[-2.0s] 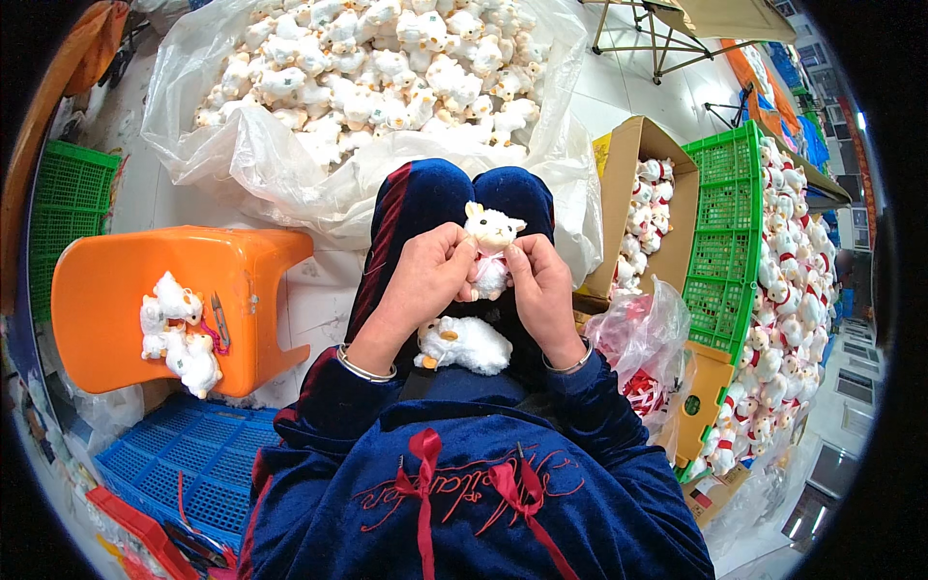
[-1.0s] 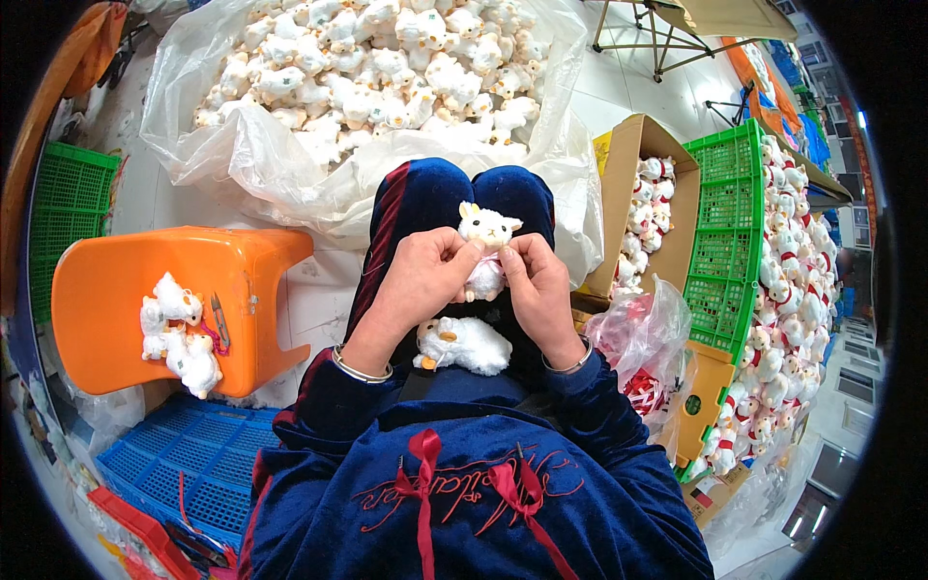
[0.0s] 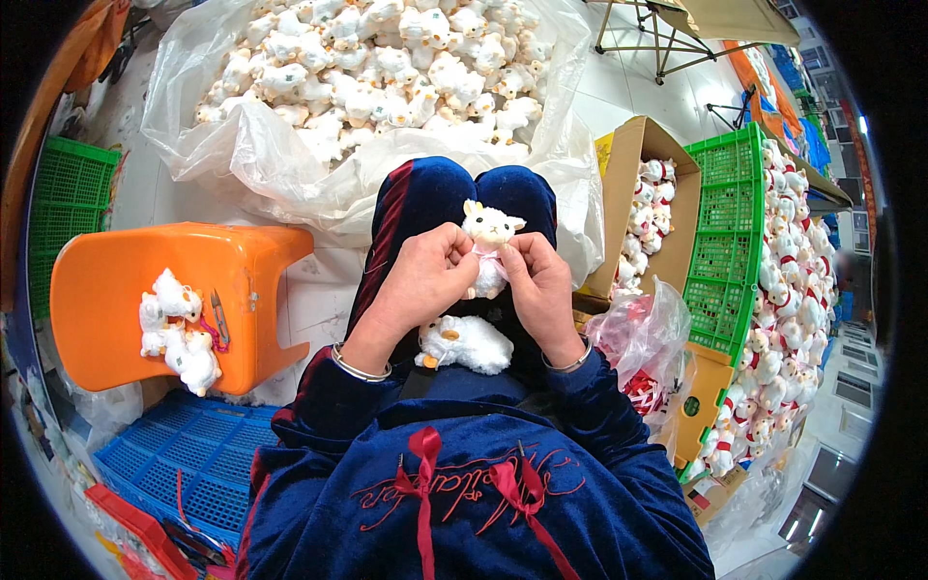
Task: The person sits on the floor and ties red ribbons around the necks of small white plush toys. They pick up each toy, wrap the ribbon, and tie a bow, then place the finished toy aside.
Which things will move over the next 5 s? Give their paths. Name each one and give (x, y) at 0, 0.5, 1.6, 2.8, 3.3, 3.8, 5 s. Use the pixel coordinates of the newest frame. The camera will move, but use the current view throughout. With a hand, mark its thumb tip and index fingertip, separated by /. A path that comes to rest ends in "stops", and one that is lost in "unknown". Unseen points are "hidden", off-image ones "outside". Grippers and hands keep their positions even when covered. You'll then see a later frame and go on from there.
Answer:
left hand: (476, 255)/(468, 259) (478, 247)/(478, 256) (479, 260)/(460, 265) (469, 265)/(462, 260) (432, 251)/(435, 249) (413, 254)/(417, 256) (401, 246)/(386, 263)
right hand: (502, 250)/(502, 251) (509, 249)/(510, 253) (497, 258)/(499, 260) (479, 282)/(511, 225) (681, 288)/(683, 282) (623, 371)/(624, 373) (685, 259)/(669, 264)

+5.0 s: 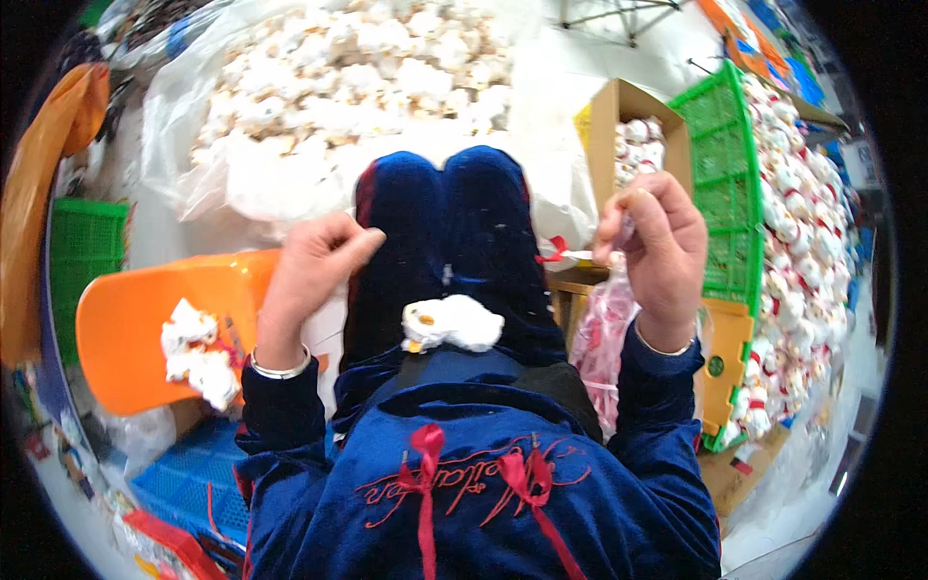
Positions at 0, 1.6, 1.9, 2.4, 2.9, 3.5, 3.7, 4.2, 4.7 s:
white plush lamb with hanging loop: (452, 323) (452, 323) (452, 323) (452, 323) (452, 323) (452, 323) (431, 315) (438, 326) (439, 329)
red scarf with pale ribbon ends: (558, 251) (422, 220) (344, 224) (386, 234) (417, 228) (435, 265) (416, 247) (361, 216) (437, 256)
left hand: (373, 238)/(363, 257) (395, 251)/(402, 258) (331, 230)/(355, 244) (371, 224)/(396, 247) (422, 262)/(417, 242) (412, 264)/(416, 257) (391, 255)/(397, 246) (342, 224)/(352, 216) (434, 267)/(428, 258)
right hand: (640, 193)/(624, 202) (551, 119)/(545, 126) (531, 134)/(521, 137) (426, 238)/(407, 192) (434, 242)/(439, 238) (455, 240)/(465, 225) (417, 342)/(446, 303) (428, 336)/(417, 303) (480, 323)/(434, 296)

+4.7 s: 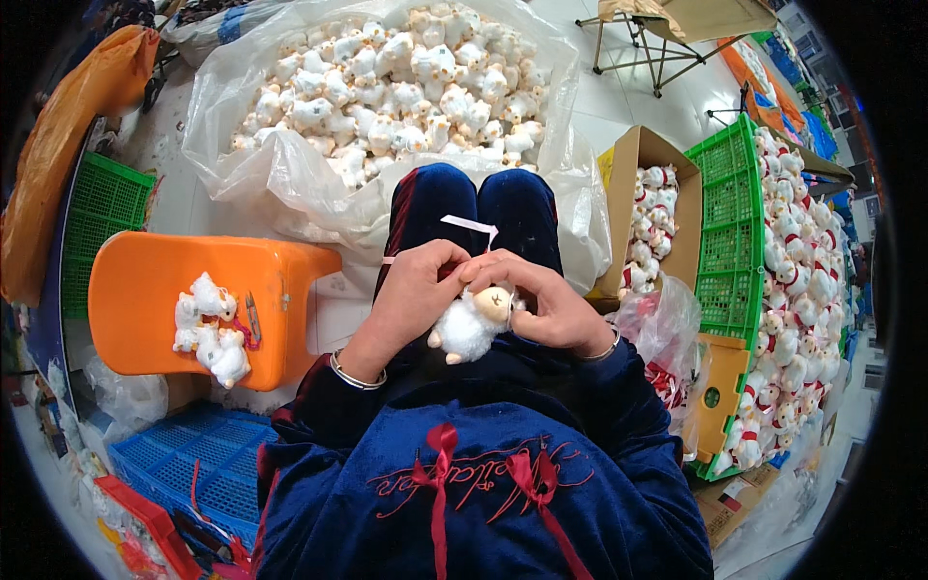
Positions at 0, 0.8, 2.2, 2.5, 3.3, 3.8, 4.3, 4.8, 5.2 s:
white plush lamb with hanging loop: (473, 322) (496, 346) (475, 315) (478, 315) (487, 316) (490, 313) (489, 310) (482, 306) (476, 304)
red scarf with pale ribbon ends: (473, 261) (466, 321) (501, 312) (508, 318) (464, 322) (467, 317) (474, 318) (479, 310) (476, 304)
left hand: (469, 270)/(464, 262) (498, 370)/(501, 333) (476, 326)/(480, 300) (485, 328)/(477, 311) (484, 326)/(462, 324) (488, 323)/(464, 315) (487, 320)/(465, 317) (470, 314)/(462, 311) (465, 308)/(459, 304)
right hand: (510, 321)/(473, 290) (506, 327)/(498, 303) (510, 318)/(511, 315) (500, 323)/(505, 317) (496, 330)/(506, 318) (504, 320)/(512, 316) (506, 320)/(509, 319) (491, 315)/(495, 308) (488, 313)/(487, 301)

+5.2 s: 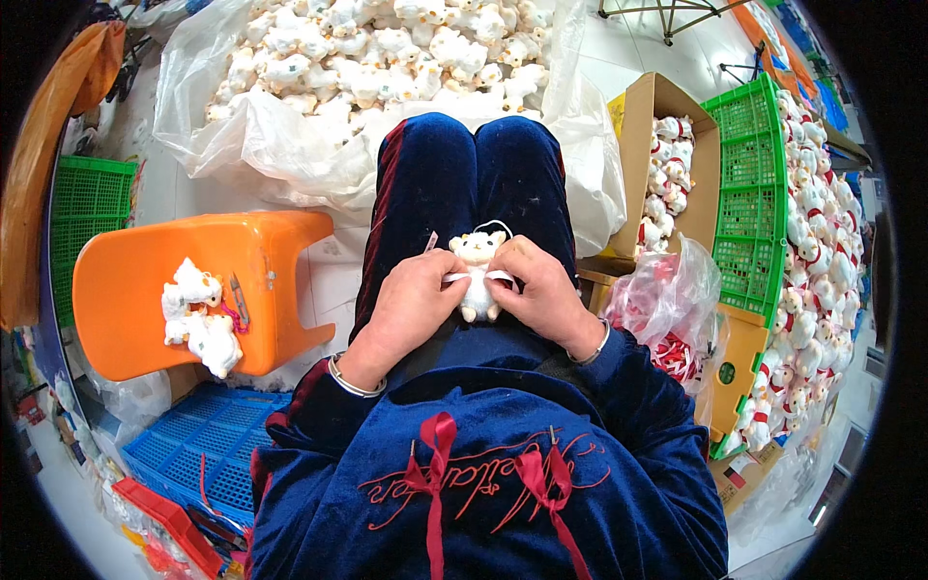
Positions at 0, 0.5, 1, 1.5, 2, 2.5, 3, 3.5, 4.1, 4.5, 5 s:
white plush lamb with hanging loop: (477, 274) (475, 276) (478, 280) (485, 277) (483, 275) (479, 276) (483, 276) (488, 277) (490, 273) (499, 269) (500, 267)
red scarf with pale ribbon ends: (477, 274) (472, 277) (474, 285) (486, 267) (493, 270) (479, 276) (485, 281) (497, 283) (501, 283) (510, 283) (513, 276)
left hand: (465, 279)/(458, 274) (461, 283)/(456, 279) (474, 265)/(469, 275) (481, 281)/(481, 270) (475, 259)/(478, 270) (452, 287)/(448, 290) (470, 298)/(470, 277) (473, 288)/(472, 277) (479, 286)/(474, 281) (477, 291)/(473, 284) (483, 286)/(482, 280)
right hand: (491, 285)/(490, 271) (487, 291)/(480, 279) (478, 298)/(467, 293) (497, 264)/(498, 273) (517, 232)/(510, 250) (492, 285)/(502, 269) (493, 285)/(504, 273) (499, 277)/(512, 291) (495, 309)/(503, 319) (483, 316)/(499, 245) (479, 310)/(502, 236)

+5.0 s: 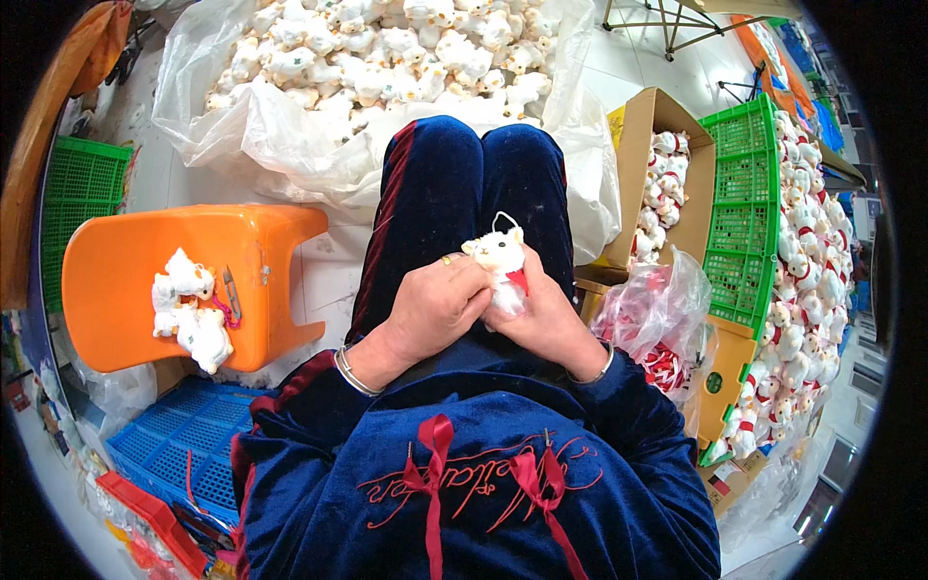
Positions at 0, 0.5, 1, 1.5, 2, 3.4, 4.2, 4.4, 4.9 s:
white plush lamb with hanging loop: (502, 271) (500, 280) (510, 281) (511, 281) (514, 283) (519, 288) stops
red scarf with pale ribbon ends: (515, 281) (510, 276) (518, 281) (522, 288) (526, 281) (531, 287) (527, 289) (534, 298) (535, 294)
left hand: (485, 290)/(485, 284) (488, 277)/(478, 275) (505, 282)/(500, 274) (511, 278)/(511, 270) (516, 280)/(517, 273) (516, 290)/(517, 284) (521, 297)/(520, 290) stops
right hand: (479, 313)/(505, 241) (510, 273)/(515, 276) (533, 270)/(512, 282) (529, 312)/(517, 312) (525, 278)/(537, 273) (527, 295)/(528, 297) (525, 292)/(528, 281) (540, 302)/(540, 296) (550, 290)/(555, 291)

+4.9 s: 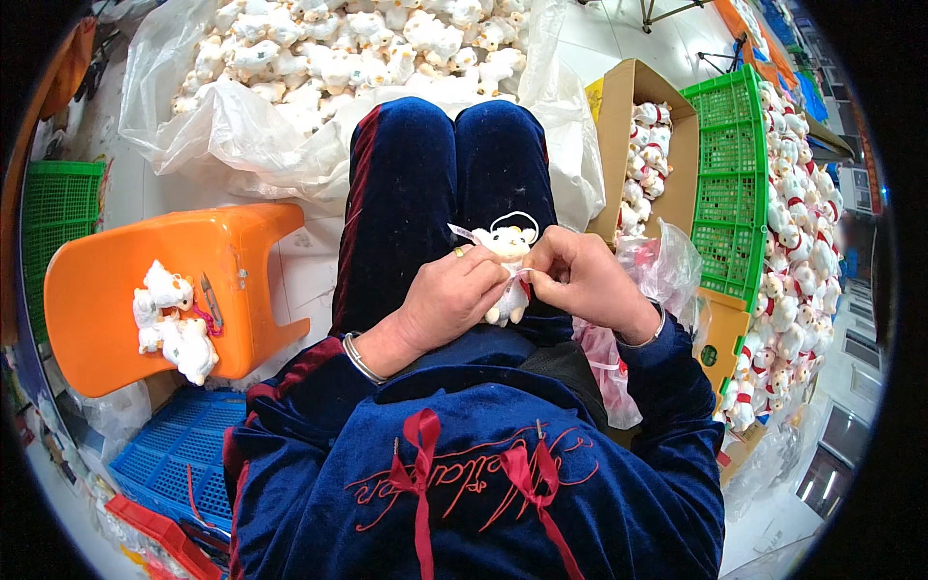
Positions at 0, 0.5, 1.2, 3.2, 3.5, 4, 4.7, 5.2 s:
red scarf with pale ribbon ends: (519, 278) (521, 276) (497, 272) (517, 270) (524, 278) (519, 272) stops
left hand: (503, 288)/(500, 281) (502, 286)/(497, 278) (490, 285)/(477, 273) (517, 279)/(523, 275) (510, 276)/(514, 272) stops
right hand: (535, 273)/(541, 274) (536, 260)/(546, 275) (512, 278)/(526, 275) (530, 270)/(525, 272) (546, 257)/(543, 266) (522, 284)/(529, 272) (560, 256)/(531, 283) (529, 274)/(535, 255)

